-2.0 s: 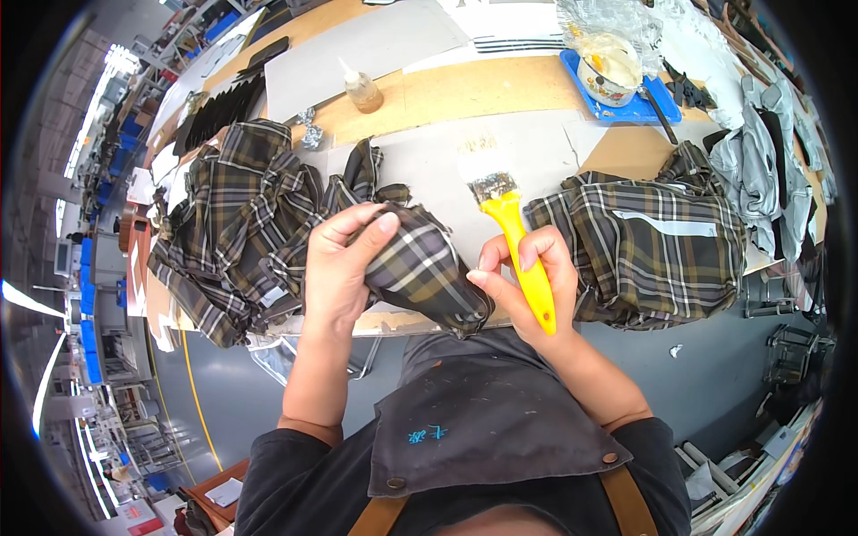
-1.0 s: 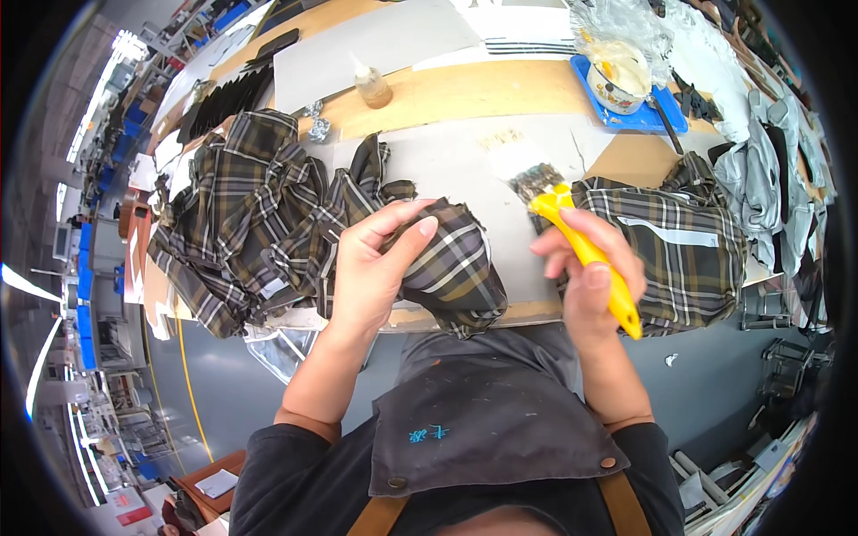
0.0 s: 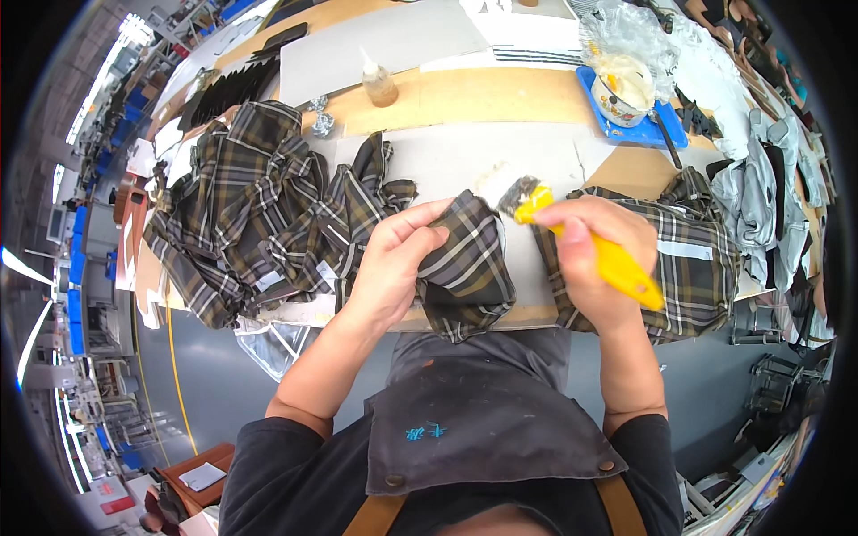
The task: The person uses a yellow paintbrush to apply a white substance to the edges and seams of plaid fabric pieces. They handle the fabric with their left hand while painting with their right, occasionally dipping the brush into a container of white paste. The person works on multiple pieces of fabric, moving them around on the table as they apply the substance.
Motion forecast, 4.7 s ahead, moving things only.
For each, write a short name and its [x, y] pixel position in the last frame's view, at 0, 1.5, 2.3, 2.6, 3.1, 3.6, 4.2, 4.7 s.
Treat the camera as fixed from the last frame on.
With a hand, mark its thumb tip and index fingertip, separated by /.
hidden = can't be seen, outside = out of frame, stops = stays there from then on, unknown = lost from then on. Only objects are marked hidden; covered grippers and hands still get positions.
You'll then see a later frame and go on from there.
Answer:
yellow paintbrush: [560, 222] [557, 221] [387, 223] [437, 239] [584, 248] [560, 210] [552, 212] [570, 214]
plaid fabric piece: [464, 271] [459, 275] [354, 385] [438, 405] [479, 280] [479, 267] [480, 272] [485, 271]
left hand: [441, 234]/[461, 204] [425, 245]/[451, 207] [312, 355]/[217, 250] [390, 369]/[371, 320] [476, 218]/[468, 190] [469, 209]/[470, 185] [465, 217]/[469, 190] [467, 221]/[473, 196]
right hand: [564, 221]/[551, 222] [562, 214]/[548, 220] [374, 326]/[390, 303] [454, 336]/[472, 276] [626, 266]/[585, 244] [570, 209]/[554, 207] [573, 202]/[551, 208] [570, 208]/[554, 210]

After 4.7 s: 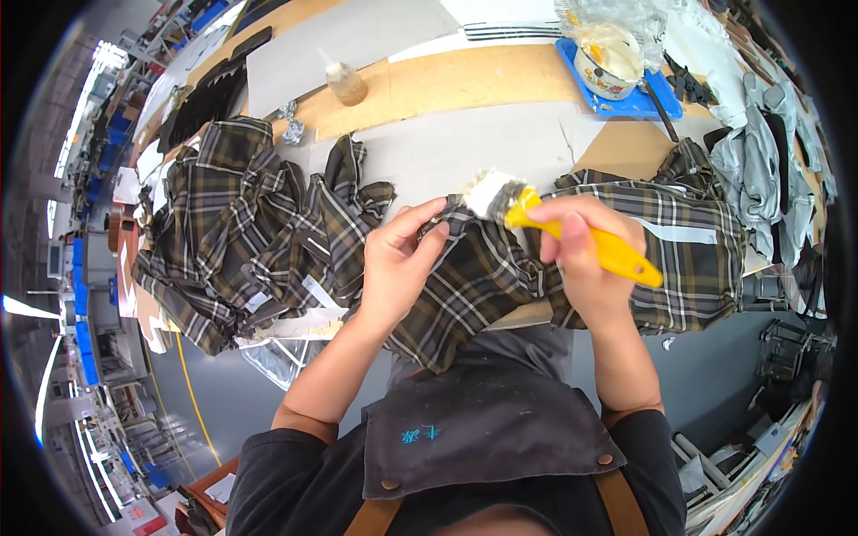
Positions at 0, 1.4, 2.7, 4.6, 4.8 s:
yellow paintbrush: [551, 222] [653, 64] [660, 74] [627, 97] [625, 100]
plaid fabric piece: [466, 281] [473, 258] [472, 262] stops
right hand: [550, 217]/[532, 218] [660, 53]/[652, 60] [663, 62]/[655, 72] [634, 118]/[629, 105] [630, 124]/[625, 110]

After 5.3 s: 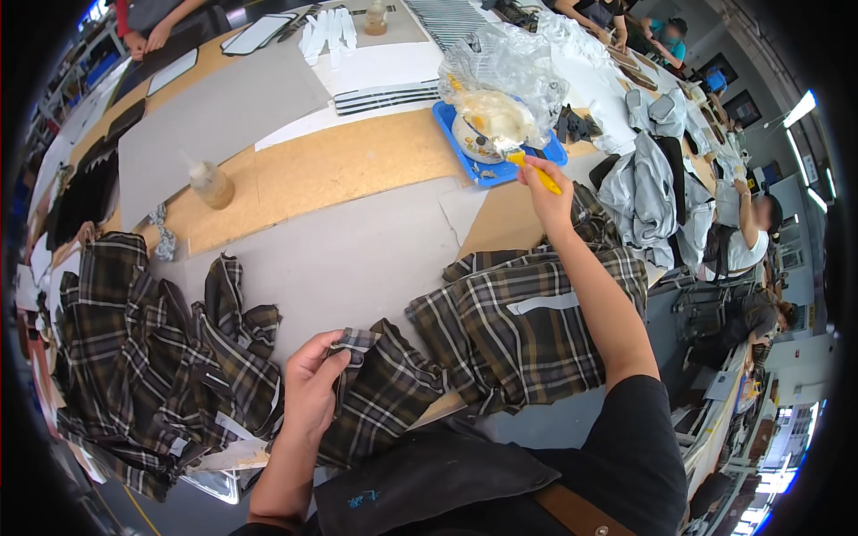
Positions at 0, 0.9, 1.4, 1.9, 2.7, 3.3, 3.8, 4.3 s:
yellow paintbrush: [526, 163] [489, 204] [435, 331] [438, 335] [431, 358] [436, 378] [621, 382] [692, 273]
plaid fabric piece: [381, 393] [367, 390] [368, 399] [371, 400] [369, 407] [371, 418] [440, 513] [494, 483]
left hand: [345, 357]/[345, 334] [343, 347]/[342, 319] [349, 351]/[345, 324] [347, 353]/[345, 328] [335, 364]/[334, 332] [336, 372]/[335, 342] [365, 410]/[365, 367] [216, 298]/[219, 315]
right hand: [524, 169]/[524, 163] [501, 214]/[495, 202] [451, 342]/[445, 329] [455, 347]/[448, 334] [449, 366]/[444, 356] [456, 389]/[447, 379] [529, 431]/[596, 423] [653, 283]/[671, 282]

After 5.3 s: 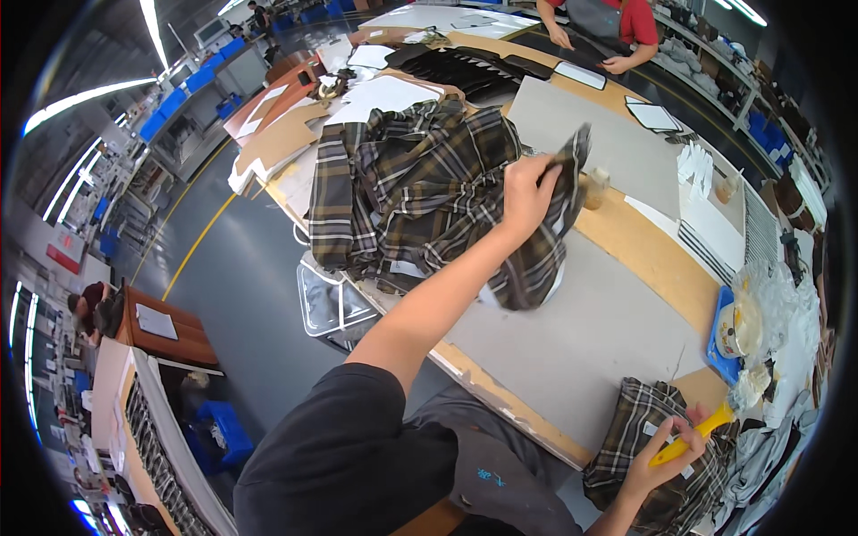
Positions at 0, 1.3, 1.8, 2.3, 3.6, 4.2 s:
yellow paintbrush: [712, 422] [643, 363] [639, 370] [672, 366] [620, 417] [632, 368]
plaid fabric piece: [543, 234] [552, 392] [555, 400] [581, 389] [531, 379] [547, 388]
left hand: [556, 169]/[555, 159] [562, 344]/[570, 337] [562, 346]/[566, 337] [546, 444]/[576, 432] [460, 346]/[457, 346] [522, 352]/[530, 345]
right hand: [672, 426]/[684, 433] [586, 382]/[624, 385] [597, 389]/[627, 393] [649, 389]/[668, 391] [579, 437]/[603, 434] [575, 396]/[610, 396]

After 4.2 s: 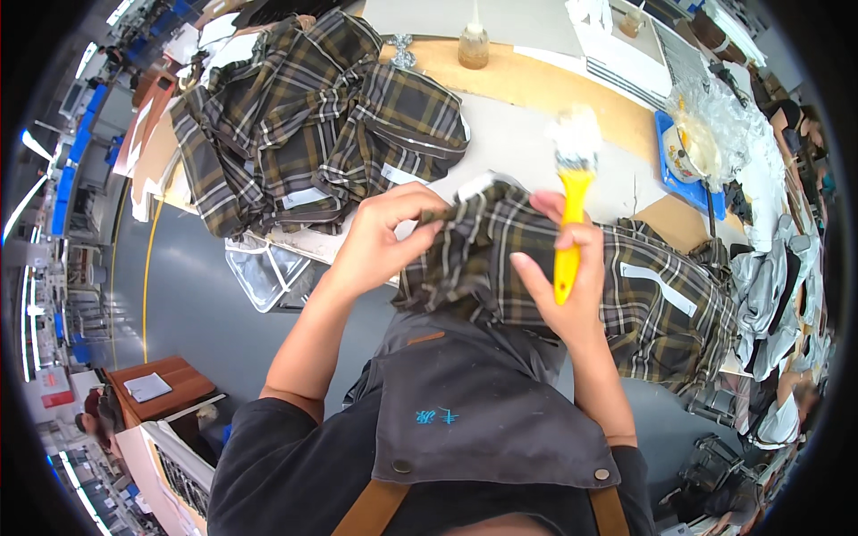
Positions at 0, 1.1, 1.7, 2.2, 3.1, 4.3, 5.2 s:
yellow paintbrush: [574, 201] [548, 214] [541, 221] [552, 216] [582, 235] [575, 244] [543, 178]
plaid fabric piece: [483, 257] [445, 261] [447, 235] [451, 247] [454, 245] [455, 245] [464, 249]
left hand: [436, 228]/[441, 217] [427, 201]/[435, 193] [436, 137]/[443, 134] [448, 176]/[445, 166] [454, 173]/[453, 152] [451, 173]/[452, 153] [464, 179]/[476, 160]
right hand: [518, 256]/[559, 242] [508, 262]/[548, 254] [503, 254]/[535, 239] [513, 253]/[543, 245] [636, 262]/[589, 249] [597, 281]/[589, 257] [524, 221]/[555, 213]

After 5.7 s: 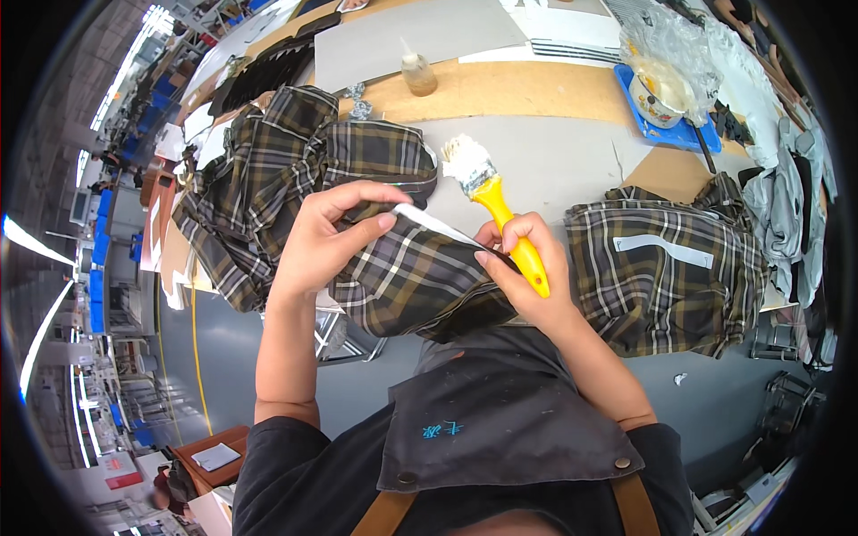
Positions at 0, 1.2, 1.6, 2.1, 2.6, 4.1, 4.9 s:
yellow paintbrush: [497, 208] [485, 209] [487, 209] [481, 205] [488, 210] [514, 206] [578, 187]
plaid fabric piece: [418, 277] [420, 282] [419, 283] [421, 288] [422, 291] [441, 270] [445, 271]
left hand: [392, 222]/[399, 210] [414, 243]/[420, 212] [425, 247]/[424, 224] [434, 244]/[436, 221] [446, 247]/[446, 236] [421, 215]/[429, 213] [433, 214]/[432, 191]
right hand: [485, 262]/[506, 245] [472, 255]/[497, 242] [470, 255]/[495, 244] [467, 253]/[497, 241] [470, 260]/[497, 251] [506, 244]/[529, 230] [614, 228]/[589, 178]

